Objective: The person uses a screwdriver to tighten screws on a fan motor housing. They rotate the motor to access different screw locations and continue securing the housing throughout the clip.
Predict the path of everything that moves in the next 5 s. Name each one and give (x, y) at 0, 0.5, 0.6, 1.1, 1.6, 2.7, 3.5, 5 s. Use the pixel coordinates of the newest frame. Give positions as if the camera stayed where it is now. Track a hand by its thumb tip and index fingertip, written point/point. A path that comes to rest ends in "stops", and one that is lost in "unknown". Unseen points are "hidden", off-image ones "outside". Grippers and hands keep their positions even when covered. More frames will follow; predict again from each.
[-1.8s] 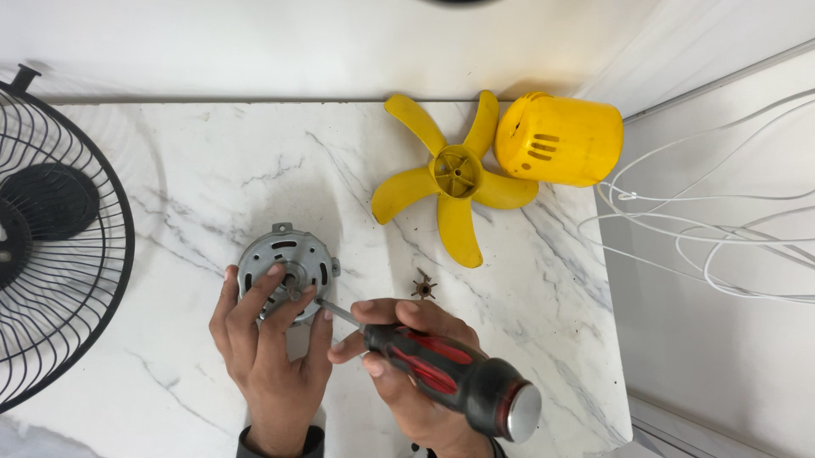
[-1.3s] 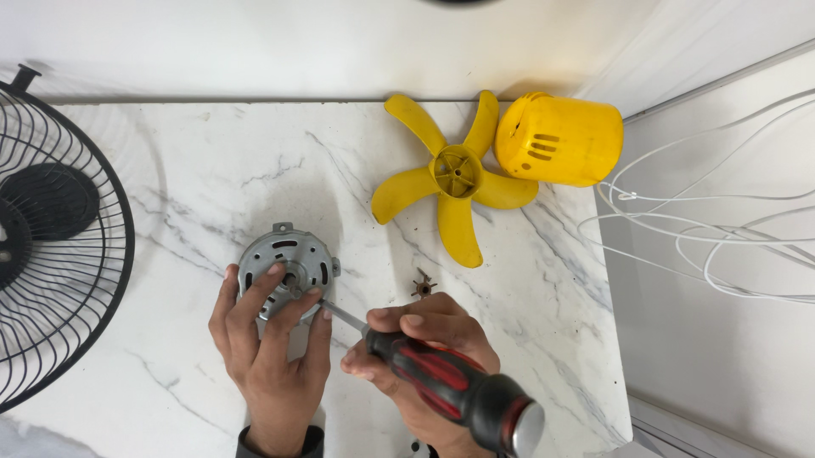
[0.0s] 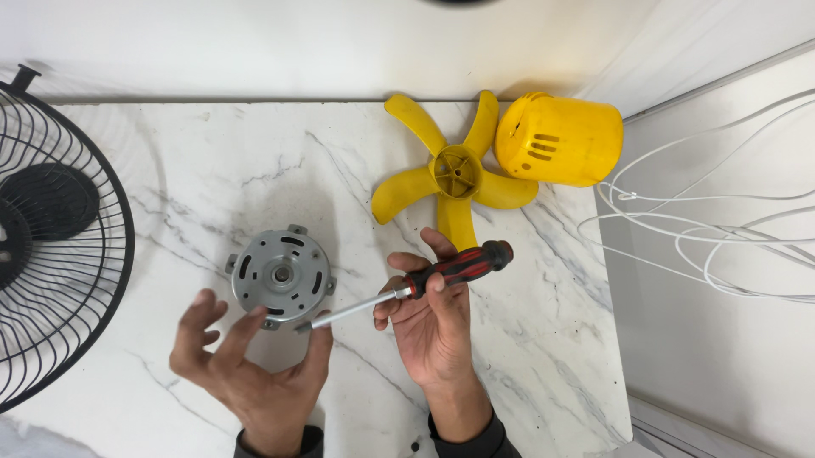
red and black screwdriver: (427, 281) (429, 270) (429, 271) (434, 271) (442, 280) (441, 329) (424, 367) (411, 372)
left hand: (317, 312)/(248, 306) (319, 318)/(217, 266) (314, 317)/(215, 268) (311, 329)/(232, 268) (293, 325)/(227, 268) (321, 320)/(243, 266) (331, 329)/(265, 274) (338, 335)/(319, 330)
right hand: (439, 279)/(428, 233) (415, 284)/(445, 217) (413, 281)/(442, 219) (416, 278)/(441, 221) (425, 274)/(458, 222) (397, 331)/(384, 283) (355, 351)/(399, 284) (336, 355)/(369, 283)

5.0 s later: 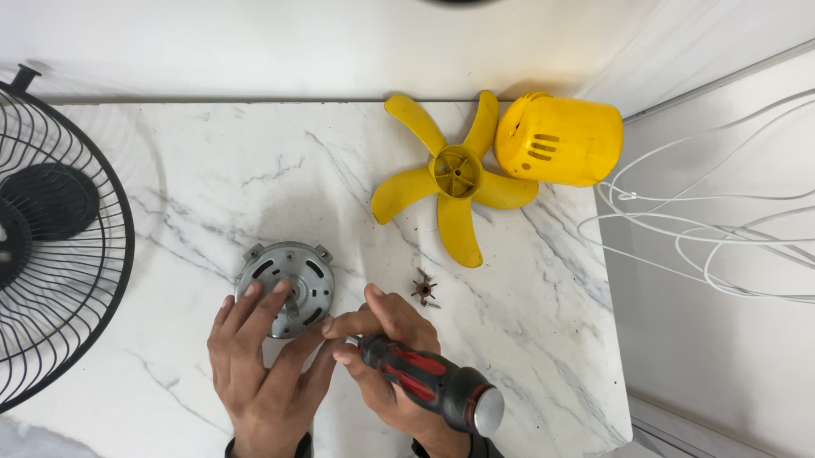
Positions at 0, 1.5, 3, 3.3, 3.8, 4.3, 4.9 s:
red and black screwdriver: (410, 371) (360, 402) (357, 396) (359, 387) (344, 404) (361, 409) (373, 390)
right hand: (336, 354)/(368, 282) (317, 381)/(339, 342) (328, 380)/(355, 342) (318, 379)/(340, 329) (314, 393)/(339, 348) (315, 386)/(335, 345) (325, 378)/(351, 331)

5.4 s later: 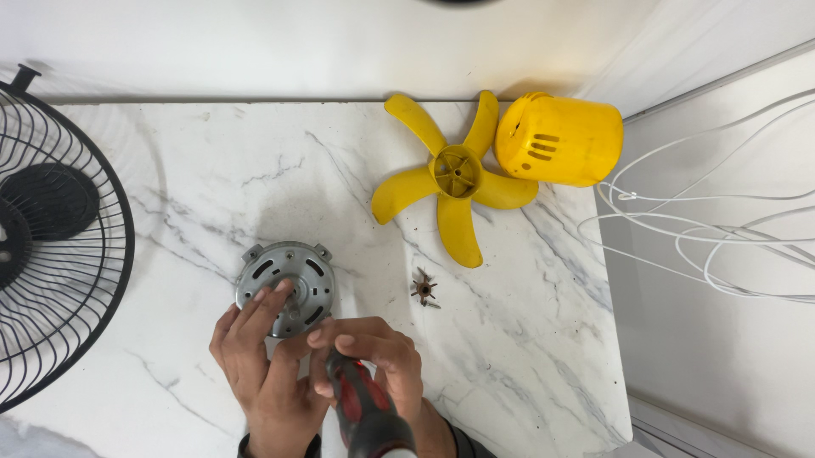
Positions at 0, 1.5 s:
red and black screwdriver: (359, 399) (379, 383)
right hand: (317, 376)/(341, 338) (334, 382)/(354, 327)

